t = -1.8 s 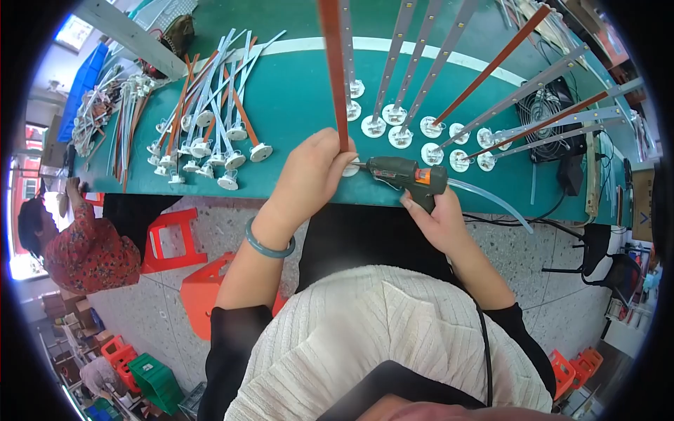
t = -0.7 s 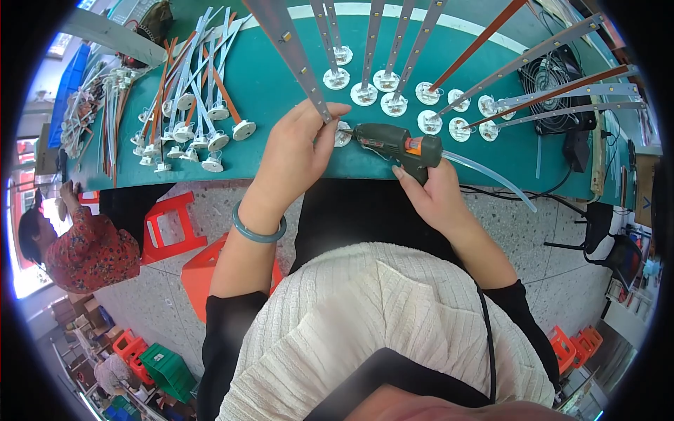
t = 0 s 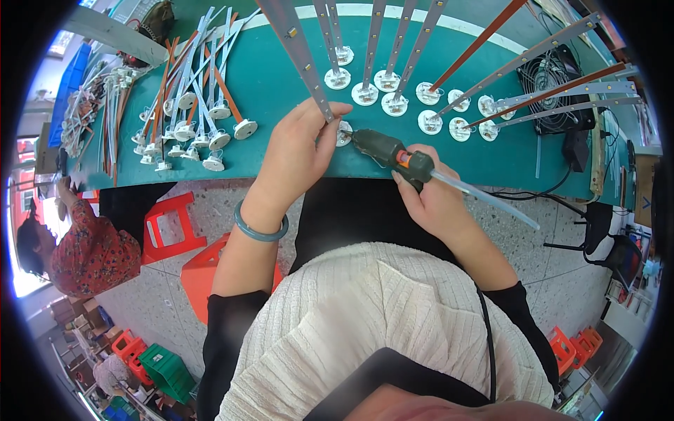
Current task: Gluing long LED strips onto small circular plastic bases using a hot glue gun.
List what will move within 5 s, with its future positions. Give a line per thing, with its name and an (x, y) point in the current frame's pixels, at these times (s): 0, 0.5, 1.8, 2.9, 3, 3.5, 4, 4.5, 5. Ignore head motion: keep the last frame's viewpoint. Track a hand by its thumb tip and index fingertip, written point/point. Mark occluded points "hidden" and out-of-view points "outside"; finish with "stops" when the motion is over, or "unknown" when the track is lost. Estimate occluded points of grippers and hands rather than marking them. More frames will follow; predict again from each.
dark green hot glue gun: (395, 156) (446, 156) (450, 149) (407, 154) (400, 154) (379, 149) (383, 148) (403, 141) (392, 149)
LED strip on round white base: (300, 61) (195, 66) (276, 1) stops
LED strip on round white base: hidden hidden hidden (263, 60) (269, 59) (266, 64) (265, 65) (260, 63) (279, 62)
left hand: (334, 120)/(345, 108) (293, 97)/(300, 83) (149, 101)/(146, 104) (310, 125)/(308, 116) (313, 126)/(311, 116) (315, 127)/(311, 121) (316, 127)/(311, 123) (313, 131)/(317, 122) (313, 129)/(315, 118)
right hand: (399, 176)/(405, 156) (441, 184)/(435, 159) (443, 179)/(443, 150) (409, 180)/(406, 157) (402, 179)/(398, 160) (381, 172)/(383, 155) (383, 174)/(381, 152) (398, 166)/(395, 142) (392, 171)/(392, 149)

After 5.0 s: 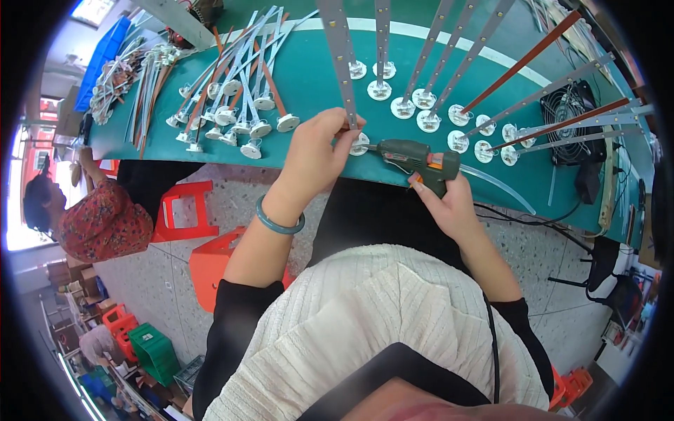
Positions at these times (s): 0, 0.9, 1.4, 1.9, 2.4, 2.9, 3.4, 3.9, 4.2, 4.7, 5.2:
dark green hot glue gun: (421, 162) (414, 156) (414, 154) (409, 159) (487, 172) (481, 172) (481, 176) (467, 173) (406, 153) (403, 141) (380, 143)
LED strip on round white base: (342, 65) (339, 68) (338, 63) (341, 59) (289, 37) (334, 22) stops
left hand: (353, 133)/(357, 123) (352, 132)/(358, 123) (351, 132)/(358, 123) (352, 132)/(359, 125) (335, 96)/(339, 89) (334, 84)/(335, 69) (287, 104)/(281, 96) (308, 138)/(298, 136) (163, 115)/(141, 120) (167, 112)/(138, 113) (164, 105)/(138, 110)
right hand: (418, 182)/(421, 162) (411, 180)/(417, 164) (412, 178)/(419, 163) (413, 183)/(417, 160) (471, 199)/(465, 170) (466, 196)/(464, 171) (467, 197)/(468, 169) (463, 193)/(464, 165) (425, 177)/(424, 147) (430, 179)/(441, 151) (424, 167)/(439, 142)

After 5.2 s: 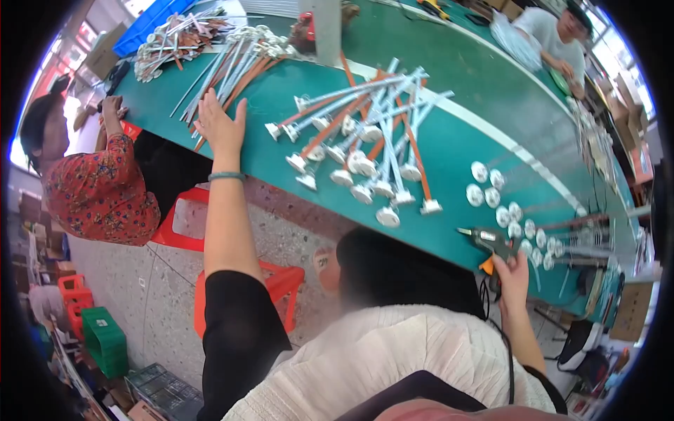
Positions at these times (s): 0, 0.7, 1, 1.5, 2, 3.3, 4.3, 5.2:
dark green hot glue gun: (495, 245) hidden hidden hidden hidden (479, 227) (483, 240) (489, 267)
LED strip on round white base: (508, 205) hidden hidden hidden hidden hidden (479, 180) (511, 81)
bundle of loose LED strips with bases: (237, 72) (237, 72) (235, 74) (247, 73) (229, 46) (323, 119) (331, 109) (331, 109)
left hand: (243, 99)/(208, 88) (202, 77)/(197, 88) (228, 79)/(226, 101) (252, 92)/(254, 98) (246, 75)/(241, 68) (390, 95)/(375, 96) (455, 207)/(465, 181) (496, 122)/(494, 119)
right hand: (494, 262)/(506, 243) (264, 79)/(270, 94) (252, 71)/(254, 85) (247, 73)/(250, 81) (238, 65)/(241, 61) (359, 94)/(333, 87) (470, 264)/(485, 278) (479, 292)/(494, 284)

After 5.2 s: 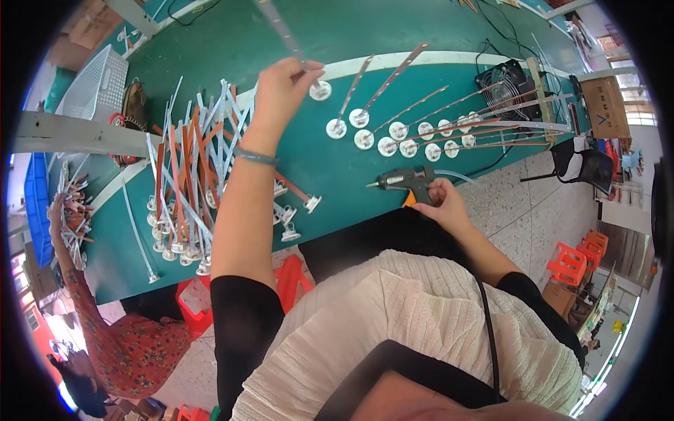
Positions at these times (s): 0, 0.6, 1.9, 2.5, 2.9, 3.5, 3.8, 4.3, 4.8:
dark green hot glue gun: (411, 182) (459, 188) (434, 184) (480, 198) (503, 180) (495, 171) (503, 176) (537, 177) (540, 136)
LED strip on round white base: (290, 42) (341, 72) (341, 72) (341, 72) (341, 72) hidden hidden hidden hidden
left hand: (317, 72)/(315, 67) (300, 118)/(282, 108) (338, 259)/(339, 254) (323, 131)/(311, 138) (315, 145)/(309, 148) (335, 271)/(329, 277) (366, 213)/(364, 225) (360, 197)/(359, 201) (360, 198)/(362, 193)
right hand: (416, 206)/(427, 189) (455, 208)/(451, 190) (432, 198)/(429, 172) (465, 208)/(467, 179) (483, 193)/(485, 170) (480, 188)/(478, 166) (487, 190)/(487, 167) (518, 193)/(522, 169) (535, 147)/(538, 125)

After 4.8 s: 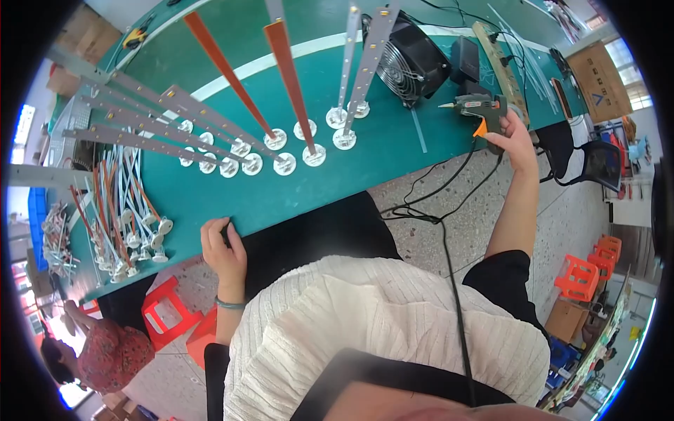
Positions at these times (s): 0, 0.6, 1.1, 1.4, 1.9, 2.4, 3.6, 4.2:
dark green hot glue gun: (482, 112) (473, 109) (463, 114) (440, 123) (440, 123) (464, 136) (416, 144) (427, 132)
left hand: (226, 225)/(224, 220) (230, 224)/(228, 220) (233, 227)/(231, 222) (234, 228)/(232, 223) (231, 230)/(231, 225) (232, 225)/(233, 218) (258, 217)/(259, 208) (423, 172)/(447, 155)
right hand: (489, 134)/(491, 102) (492, 125)/(490, 105) (494, 117)/(501, 104) (441, 142)/(444, 135) (373, 172)/(378, 163) (453, 157)/(474, 152) (453, 115)/(477, 101) (454, 102)/(492, 99)

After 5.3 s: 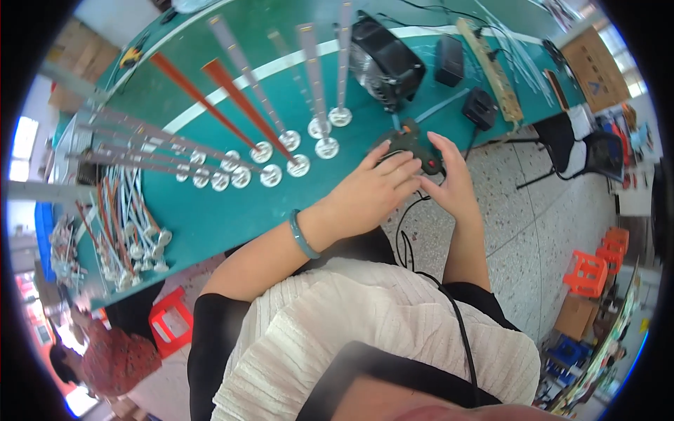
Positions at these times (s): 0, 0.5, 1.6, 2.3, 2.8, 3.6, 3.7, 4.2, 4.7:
bunch of glued LED strips with bases: (232, 121) (232, 121) (217, 132) (260, 106) (267, 111) (260, 111) (260, 111) (257, 109) (263, 108)
black cooling fan: (383, 63) (383, 63) (383, 63) (383, 63) (383, 63) (375, 54) (375, 55) (357, 54) (357, 54)
left hand: (395, 203)/(415, 182) (213, 240)/(205, 219) (195, 182)/(164, 99) (231, 53)/(239, 69) (230, 82)/(230, 89) (253, 155)/(245, 135) (257, 156)/(249, 138) (267, 124)/(268, 116) (277, 120)/(276, 110)
right hand: (419, 175)/(429, 135) (426, 163)/(448, 117) (211, 181)/(211, 70) (235, 49)/(243, 57) (272, 55)/(292, 48) (388, 68)/(423, 44) (386, 70)/(420, 45) (321, 166)/(323, 153) (352, 97)/(362, 70)

